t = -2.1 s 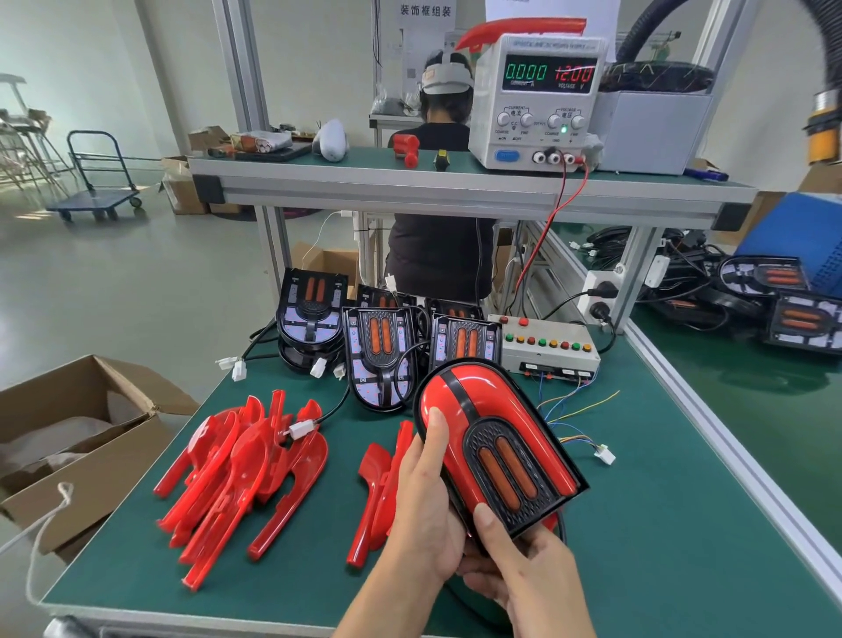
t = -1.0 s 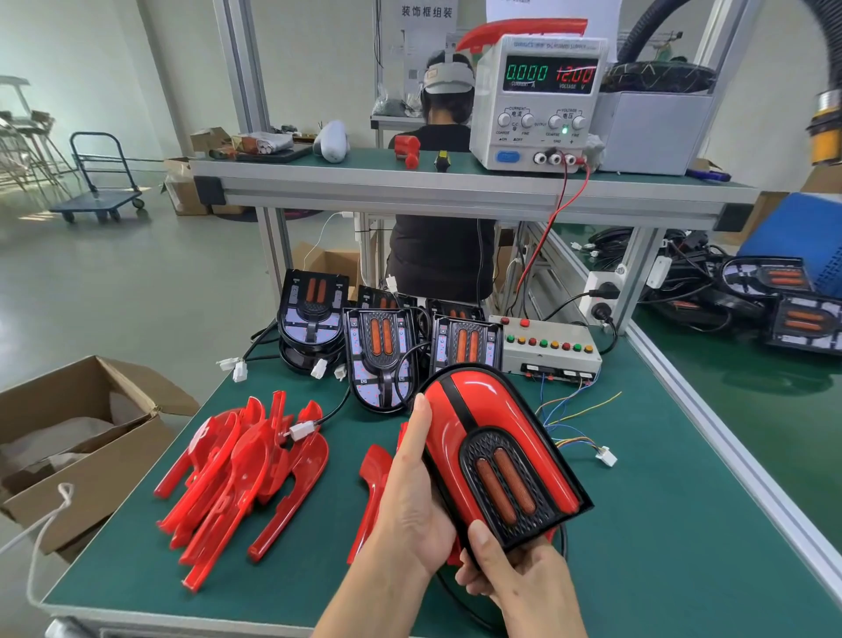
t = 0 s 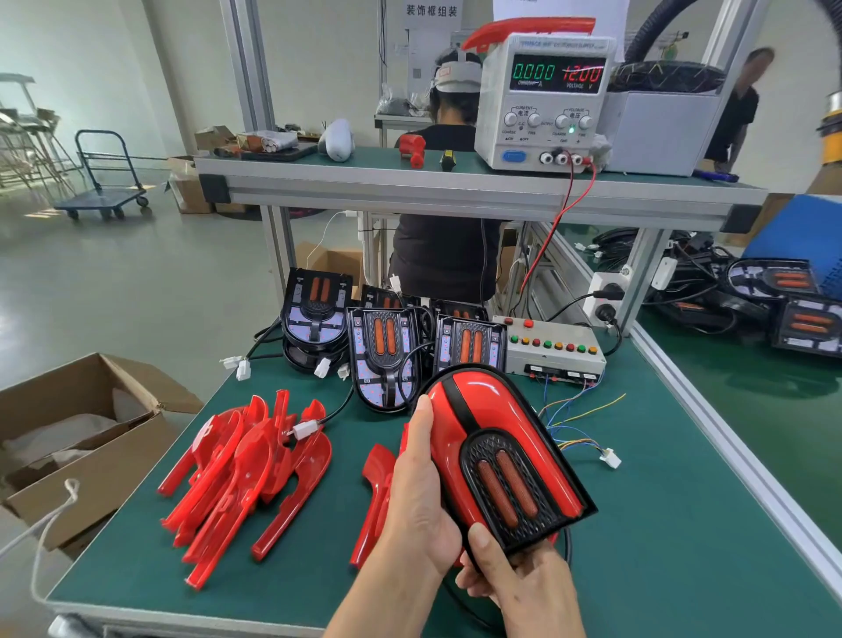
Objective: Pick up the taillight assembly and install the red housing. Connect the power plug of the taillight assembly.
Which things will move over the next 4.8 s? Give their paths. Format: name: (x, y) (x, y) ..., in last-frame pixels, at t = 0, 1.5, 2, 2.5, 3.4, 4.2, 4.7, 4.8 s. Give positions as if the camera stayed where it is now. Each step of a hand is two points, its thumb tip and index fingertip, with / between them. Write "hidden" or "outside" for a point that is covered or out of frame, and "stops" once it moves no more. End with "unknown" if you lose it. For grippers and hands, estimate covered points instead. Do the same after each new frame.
taillight assembly with red housing: (504, 458) (503, 465) (522, 444) (525, 450) (526, 445) (611, 447) (678, 452) (683, 463)
left hand: (437, 403)/(492, 424) (446, 404)/(488, 424) (507, 458)/(502, 449) (514, 459)/(513, 455) (507, 445)/(515, 446) (461, 445)/(449, 449) (571, 463)/(543, 467) (539, 427)/(523, 430)
right hand: (469, 541)/(470, 536) (467, 546)/(467, 549) (490, 516)/(492, 526) (497, 499)/(482, 518) (511, 499)/(495, 530) (640, 472)/(609, 473) (705, 481)/(667, 490) (710, 486)/(675, 495)

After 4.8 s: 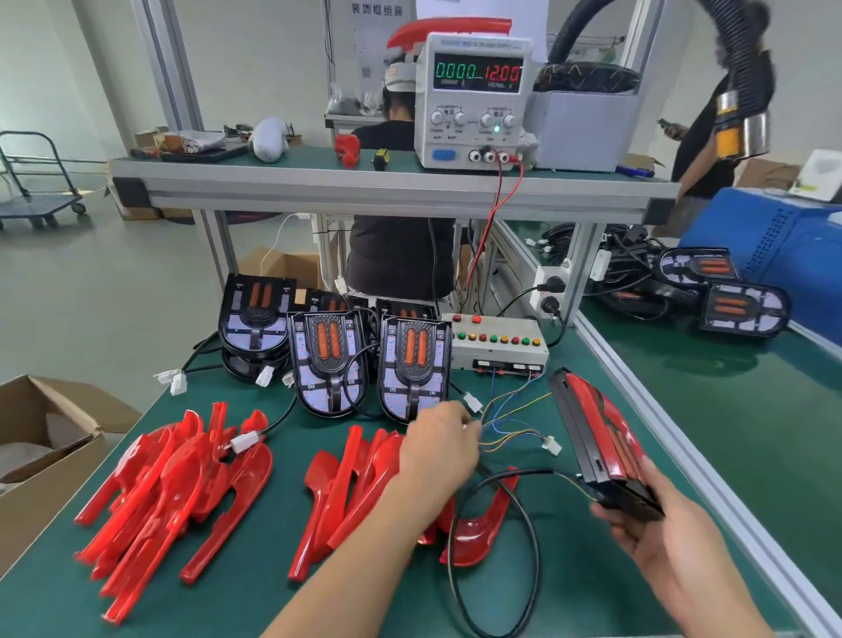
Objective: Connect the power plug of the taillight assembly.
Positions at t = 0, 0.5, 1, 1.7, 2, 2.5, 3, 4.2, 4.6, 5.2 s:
taillight assembly with red housing: (604, 445) (633, 456) (622, 482) (632, 499) stops
white test connector with colored wires: (551, 446) (551, 446) (551, 446) (537, 434) (541, 443) (505, 403) (502, 409) (506, 397) (512, 401) (492, 404)
left hand: (479, 421)/(465, 424) (464, 428)/(462, 405) (499, 399)/(485, 398) (508, 421)/(496, 411) (496, 424)/(500, 422) (495, 424)/(508, 432) (494, 422)/(510, 430) (502, 398)/(525, 423) (510, 400)/(528, 418) (492, 400)/(502, 422)
right hand: (634, 464)/(604, 476) (640, 483)/(627, 500) (642, 510)/(640, 526) (536, 431)/(531, 413) (528, 440)/(539, 444) (504, 390)/(498, 392) (501, 394)/(489, 404) (505, 386)/(489, 393) (511, 392)/(496, 398) (638, 395)/(612, 405)

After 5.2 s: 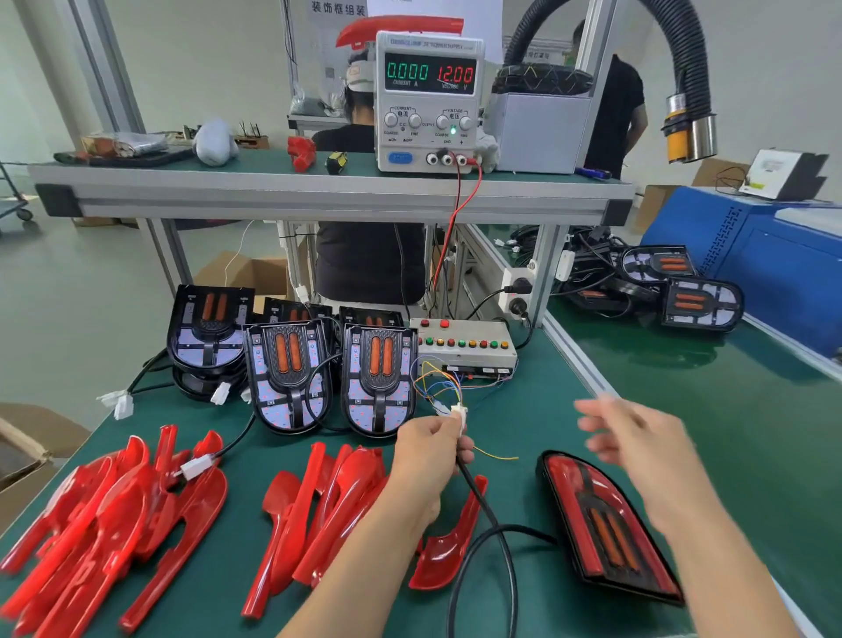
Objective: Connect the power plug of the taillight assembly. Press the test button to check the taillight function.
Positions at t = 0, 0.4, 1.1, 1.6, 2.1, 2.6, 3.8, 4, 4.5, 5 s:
taillight assembly with red housing: (606, 526) (601, 522) (568, 461) (543, 404) (547, 398) (552, 398) (550, 402) stops
left hand: (458, 410)/(468, 432) (454, 430)/(468, 444) (460, 412)/(433, 420) (475, 341)/(451, 338) (473, 344)/(436, 334) (468, 344)/(434, 331) (461, 347)/(433, 334) (458, 348)/(432, 334) (456, 352)/(433, 335) (481, 364)/(487, 334)
right hand: (601, 399)/(576, 410) (633, 523)/(630, 574) (599, 480)/(571, 496) (576, 446)/(552, 444) (581, 443)/(554, 442) (583, 442)/(560, 435) stops

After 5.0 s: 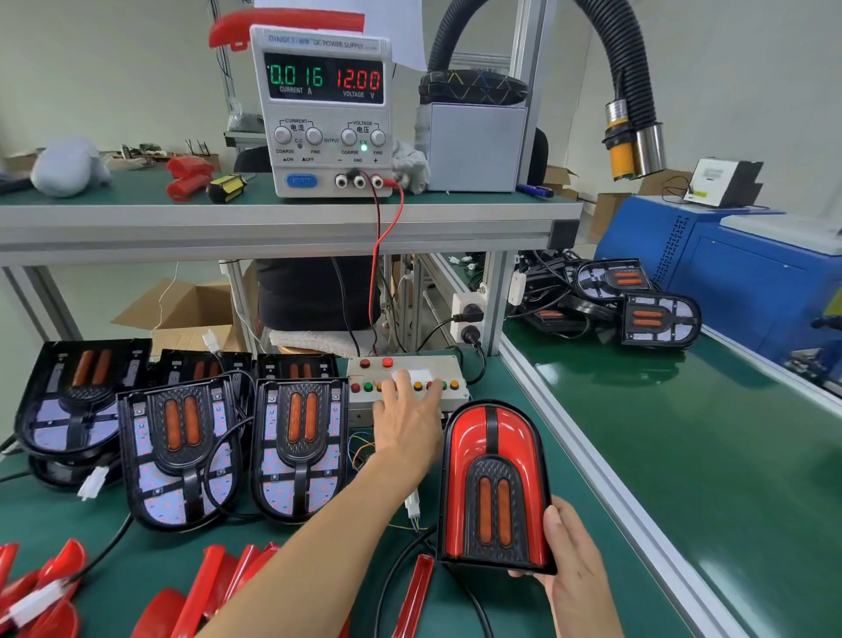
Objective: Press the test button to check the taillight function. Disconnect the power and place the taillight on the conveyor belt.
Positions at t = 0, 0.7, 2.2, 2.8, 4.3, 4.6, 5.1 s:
taillight assembly with red housing: (495, 487) (495, 487) (514, 562) (538, 569) (538, 569) (525, 565) (510, 554)
white test connector with colored wires: (412, 500) (412, 500) (414, 489) (405, 497) (489, 521) stops
left hand: (426, 413)/(432, 377) (433, 403)/(437, 380) (415, 469)/(404, 487) (405, 473)/(401, 493) (377, 480)/(363, 521) (419, 551)/(386, 526) (409, 527)/(400, 511)
right hand: (543, 514)/(516, 500) (543, 513)/(517, 500) (577, 550)/(543, 582) (374, 525)/(402, 521) (612, 586)/(619, 594) (577, 598)/(578, 633) (558, 597)/(531, 611)

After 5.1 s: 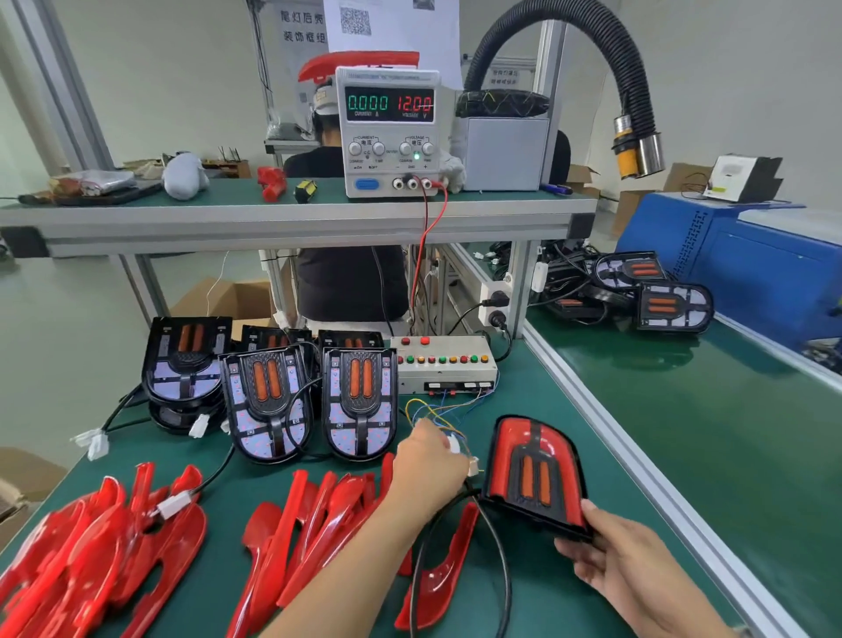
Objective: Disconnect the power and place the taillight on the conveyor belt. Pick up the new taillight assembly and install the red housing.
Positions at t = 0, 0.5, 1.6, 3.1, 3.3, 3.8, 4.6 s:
taillight assembly with red housing: (535, 476) (579, 453) (782, 437) (615, 467) stops
black taillight assembly with exposed LED board: (359, 400) (359, 400) (359, 400) (359, 400) (359, 400) (361, 403) (435, 480)
left hand: (453, 459)/(445, 448) (502, 436)/(497, 430) (556, 487)/(570, 502) (331, 486)/(340, 477) (295, 452)/(301, 458) (269, 452)/(279, 461) (301, 462)/(341, 452)
right hand: (574, 509)/(552, 522) (623, 508)/(583, 505) (791, 469)/(777, 478) (411, 518)/(410, 506) (394, 392)/(392, 395) (389, 381)/(394, 403) (466, 453)/(457, 460)

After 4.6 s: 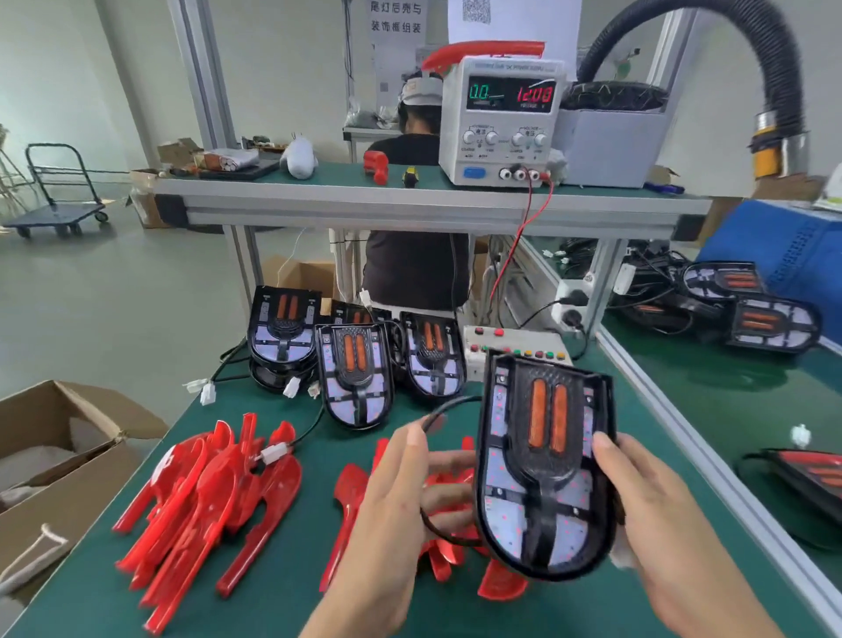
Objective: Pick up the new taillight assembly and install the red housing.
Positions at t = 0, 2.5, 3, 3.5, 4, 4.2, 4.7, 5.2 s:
black taillight assembly with exposed LED board: (545, 460) (582, 501) (659, 522) (601, 546) (542, 570) (461, 552) (419, 519) (477, 498)
curved red housing piece: (503, 581) (503, 581) (503, 581) (503, 581) (503, 581) (503, 581) (524, 570) (625, 438)
left hand: (427, 425)/(456, 422) (507, 461)/(550, 458) (554, 491)/(588, 491) unknown
right hand: (575, 439)/(559, 446) (652, 468)/(572, 464) (749, 536)/(630, 499) unknown

